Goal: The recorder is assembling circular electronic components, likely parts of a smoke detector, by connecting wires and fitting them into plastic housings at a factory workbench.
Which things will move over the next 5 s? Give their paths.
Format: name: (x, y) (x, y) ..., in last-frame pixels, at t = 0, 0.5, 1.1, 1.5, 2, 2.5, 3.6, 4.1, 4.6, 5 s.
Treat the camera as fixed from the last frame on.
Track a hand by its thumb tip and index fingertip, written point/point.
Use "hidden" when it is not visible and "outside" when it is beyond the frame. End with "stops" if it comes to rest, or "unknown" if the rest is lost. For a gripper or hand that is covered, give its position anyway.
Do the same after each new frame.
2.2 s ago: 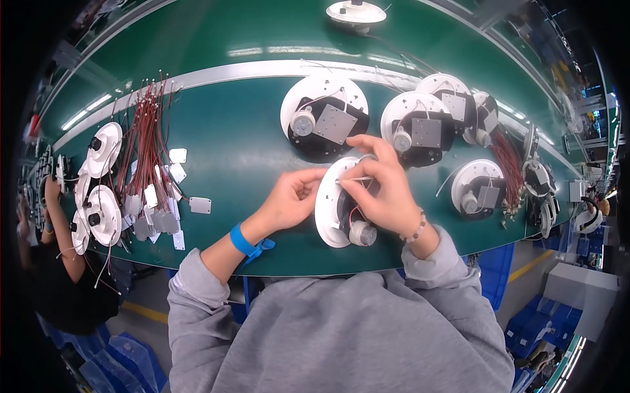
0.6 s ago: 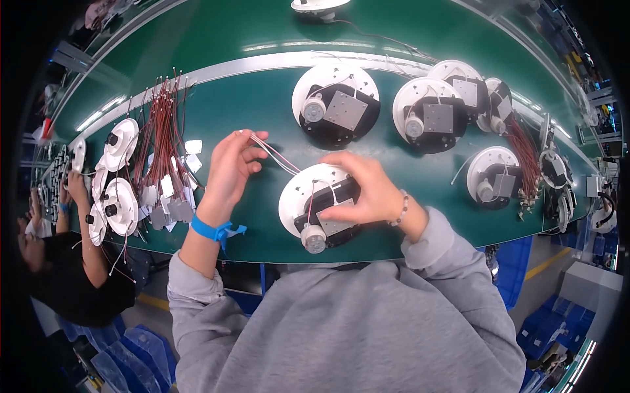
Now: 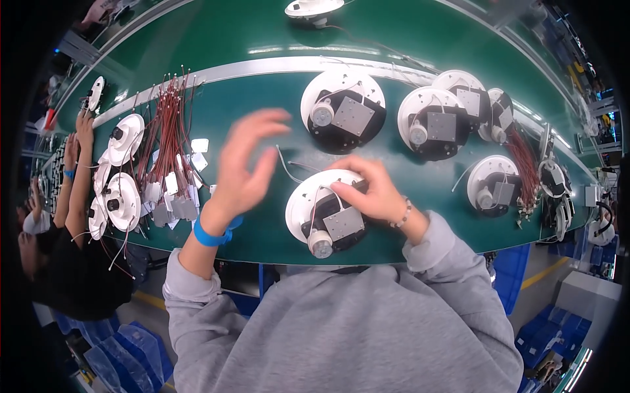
white round housing with black plate and motor: (327, 211) (341, 215) (252, 136) (268, 114) (266, 102) stops
white round housing with black plate and motor: (314, 9) (314, 9) (314, 9) (314, 9) outside (451, 185) (377, 202) (390, 207) (389, 207) (400, 209)
red and black wire with small green board: (369, 41) (369, 41) (369, 41) (369, 41) (369, 41) (369, 41) (369, 41) (369, 41) (386, 59) (373, 59)
left hand: (274, 145)/(281, 127) (316, 187)/(313, 192) (213, 81)/(212, 87) (240, 36)/(235, 28) (249, 12)/(245, 0) (320, 180)/(317, 147) (357, 239)/(351, 214) (343, 105)/(350, 90) (365, 62)/(361, 59) (366, 66)/(360, 59)
right hand: (336, 185)/(330, 173) (335, 200)/(347, 189) (229, 110)/(242, 103) (255, 81)/(268, 76) (369, 258)/(364, 238) (396, 144)/(389, 96) (477, 195)/(426, 180) (423, 182)/(410, 177) (403, 172)/(394, 178) (402, 166)/(395, 172)

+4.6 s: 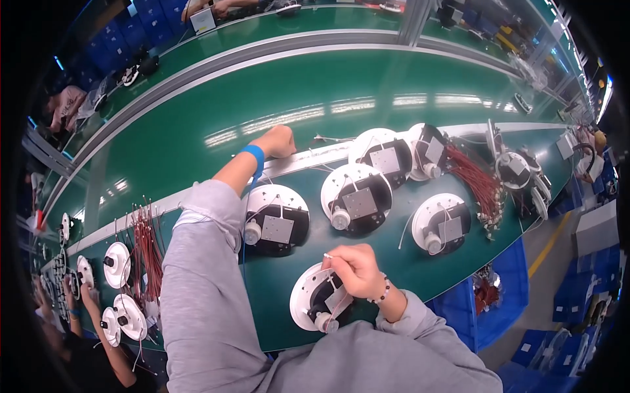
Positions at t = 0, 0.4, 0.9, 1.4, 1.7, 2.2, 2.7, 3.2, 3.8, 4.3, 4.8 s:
white round housing with black plate and motor: (322, 298) (319, 301) (324, 292) (321, 299) (321, 291) (343, 290) (342, 286) (347, 288) (321, 289) (321, 290) (327, 291)
red and black wire with small green board: (310, 140) (299, 145) (206, 168) (245, 308) stops
left hand: (293, 150)/(290, 148) (295, 154)/(289, 147) (195, 206)/(195, 202) (269, 293)/(272, 282) (294, 286)/(301, 276) (320, 271)/(329, 262) (322, 266)/(326, 268) (323, 269)/(333, 270) (300, 265)/(309, 270) (297, 265)/(311, 264) (305, 279)/(313, 265)
right hand: (335, 260)/(328, 266) (329, 258)/(325, 263) (337, 241)/(332, 249) (334, 276)/(336, 274) (330, 268)/(333, 269) (344, 276)/(353, 278) (340, 263)/(347, 266) (334, 270)/(346, 273) (318, 271)/(330, 271) (315, 271)/(326, 270) (314, 265)/(311, 251)

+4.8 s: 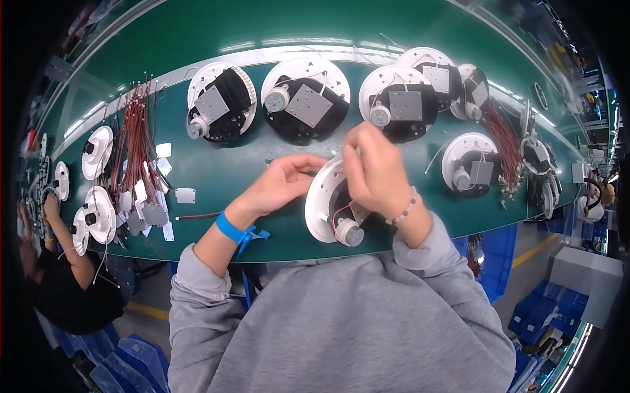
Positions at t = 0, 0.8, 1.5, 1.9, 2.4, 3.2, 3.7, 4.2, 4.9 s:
red and black wire with small green board: (207, 215) (207, 215) (207, 215) (207, 215) (224, 214) (316, 246) (496, 169) (456, 157) (404, 150)
red and black wire with white square plate: hidden hidden hidden hidden hidden hidden (143, 162) (75, 159) (93, 160)
left hand: (319, 177)/(331, 165) (318, 180)/(331, 164) (321, 182)/(328, 175) (256, 158)/(257, 156) (251, 204)/(244, 198) (270, 222)/(275, 206) (139, 150)/(133, 154) (75, 153)/(75, 156) (87, 142)/(88, 148)
right hand: (340, 159)/(343, 139) (368, 173)/(356, 168) (340, 190)/(341, 167) (335, 190)/(328, 167) (342, 169)/(344, 164) (452, 136)/(391, 124) (510, 150)/(469, 134) (470, 137)/(427, 139) (411, 157)/(369, 161)

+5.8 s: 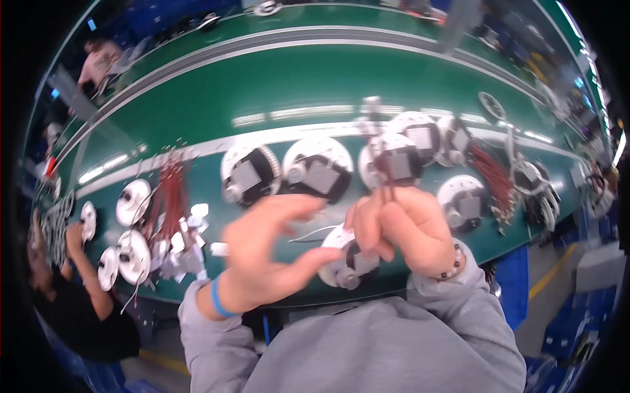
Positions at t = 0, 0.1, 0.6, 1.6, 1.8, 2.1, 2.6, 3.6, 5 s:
red and black wire with small green board: (384, 187) (342, 218) (362, 264) (357, 232) (351, 228) (346, 227) (349, 232) (341, 238) (290, 235)
red and black wire with white square plate: (376, 177) (336, 216) (355, 264) (358, 234) (353, 229) (349, 228) (352, 233) (343, 238) (285, 233)
left hand: (340, 258)/(314, 205) (325, 281)/(284, 195) (346, 252)/(350, 236) (338, 235)/(326, 240) (340, 233)/(331, 239) (334, 218)/(345, 228) (324, 218)/(330, 231) (322, 239)/(335, 232) (218, 225)/(218, 215)
right hand: (374, 207)/(364, 245) (365, 241)/(360, 264) (375, 280)/(375, 290) (362, 238)/(371, 236) (354, 235)/(364, 234) (352, 234)/(350, 227) (367, 227)/(368, 225) (351, 239)/(350, 234) (347, 229)/(349, 236)

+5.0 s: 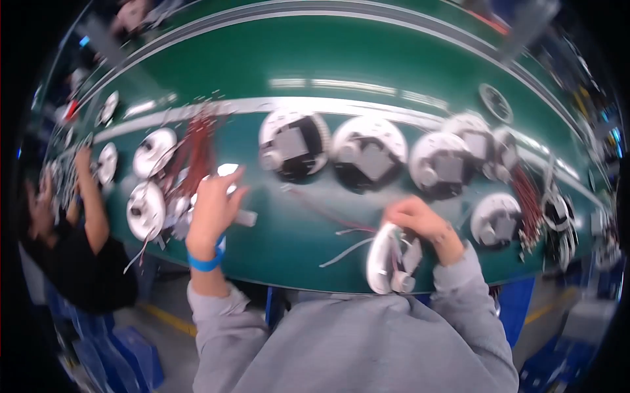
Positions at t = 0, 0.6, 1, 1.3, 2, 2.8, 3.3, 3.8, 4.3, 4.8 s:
white round housing with black plate and motor: (394, 257) (366, 264) (95, 169) (125, 179) stops
red and black wire with small green board: (330, 214) (271, 247) (84, 236) hidden hidden hidden hidden hidden hidden hidden
red and black wire with white square plate: (325, 211) (273, 248) (84, 236) hidden hidden hidden hidden hidden hidden hidden
red and black wire with white square plate: hidden hidden hidden hidden (168, 125) (173, 152) (155, 150) (159, 150) (170, 148) (381, 142)
red and black wire with small green board: hidden hidden hidden hidden hidden hidden (527, 206) (547, 209) (507, 203) (408, 177)
left hand: (255, 189)/(257, 178) (348, 272)/(339, 267) (108, 177)/(105, 182) (126, 189)/(124, 190) (175, 111)/(169, 112) (174, 142)/(168, 144) (158, 140)/(152, 144) unknown
right hand: (391, 223)/(390, 230) (398, 234)/(395, 224) (377, 281)/(373, 266) (378, 280)/(374, 270) outside (501, 258)/(500, 250) (530, 218)/(529, 218) (555, 225)/(555, 224) (523, 215)/(522, 214) (382, 225)/(386, 222)

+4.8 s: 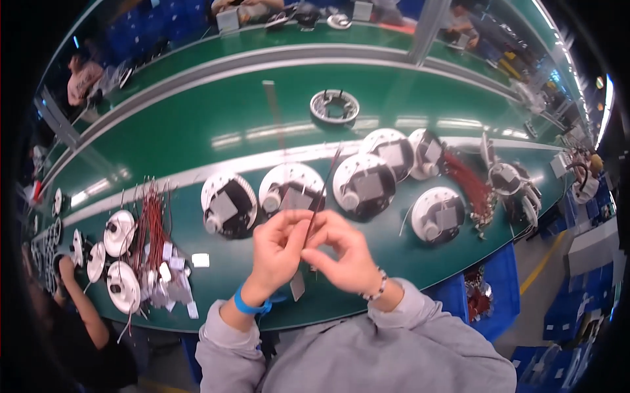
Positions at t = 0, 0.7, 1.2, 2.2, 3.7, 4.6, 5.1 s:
white round housing with black plate and motor: (229, 205) (229, 205) (251, 234) (281, 271) (295, 259) (288, 265) (303, 271)
red and black wire with white square plate: (285, 187) (341, 258) (293, 251) (277, 259) (286, 245) (272, 238) (238, 253)
red and black wire with small green board: (317, 208) (345, 259) (296, 251) (279, 260) (287, 245) (274, 239) (242, 253)
left hand: (305, 222)/(310, 218) (288, 248)/(293, 238) (226, 234)/(230, 230) (267, 263)/(269, 255) (272, 241)/(267, 256) (265, 244)/(274, 247) (186, 244)/(190, 248)
right hand: (308, 254)/(309, 251) (349, 211)/(335, 235) (317, 248)/(309, 250) (293, 265)/(282, 255) (292, 245)/(291, 242) (280, 243)/(274, 235) (290, 251)/(280, 252)

